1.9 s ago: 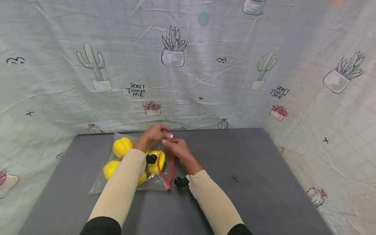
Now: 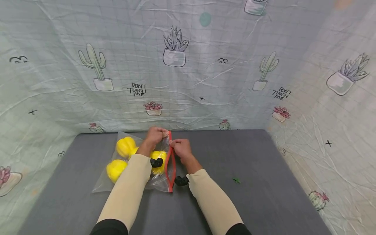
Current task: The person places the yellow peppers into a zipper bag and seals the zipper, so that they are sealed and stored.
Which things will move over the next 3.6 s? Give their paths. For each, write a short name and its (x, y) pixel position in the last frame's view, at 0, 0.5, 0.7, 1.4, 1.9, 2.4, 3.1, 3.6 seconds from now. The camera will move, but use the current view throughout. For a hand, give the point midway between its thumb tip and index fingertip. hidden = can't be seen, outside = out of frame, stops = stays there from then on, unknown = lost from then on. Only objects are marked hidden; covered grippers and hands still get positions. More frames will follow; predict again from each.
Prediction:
left hand: (166, 133) (166, 131) (166, 130) (165, 130) (164, 128) (163, 126) (162, 124) (162, 122)
right hand: (168, 144) (168, 147) (168, 149) (170, 156) (171, 163) (173, 172) (177, 183) (175, 185)

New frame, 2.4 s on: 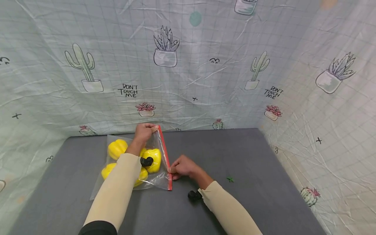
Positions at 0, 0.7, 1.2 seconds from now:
right hand: (167, 174) (171, 185) (169, 187)

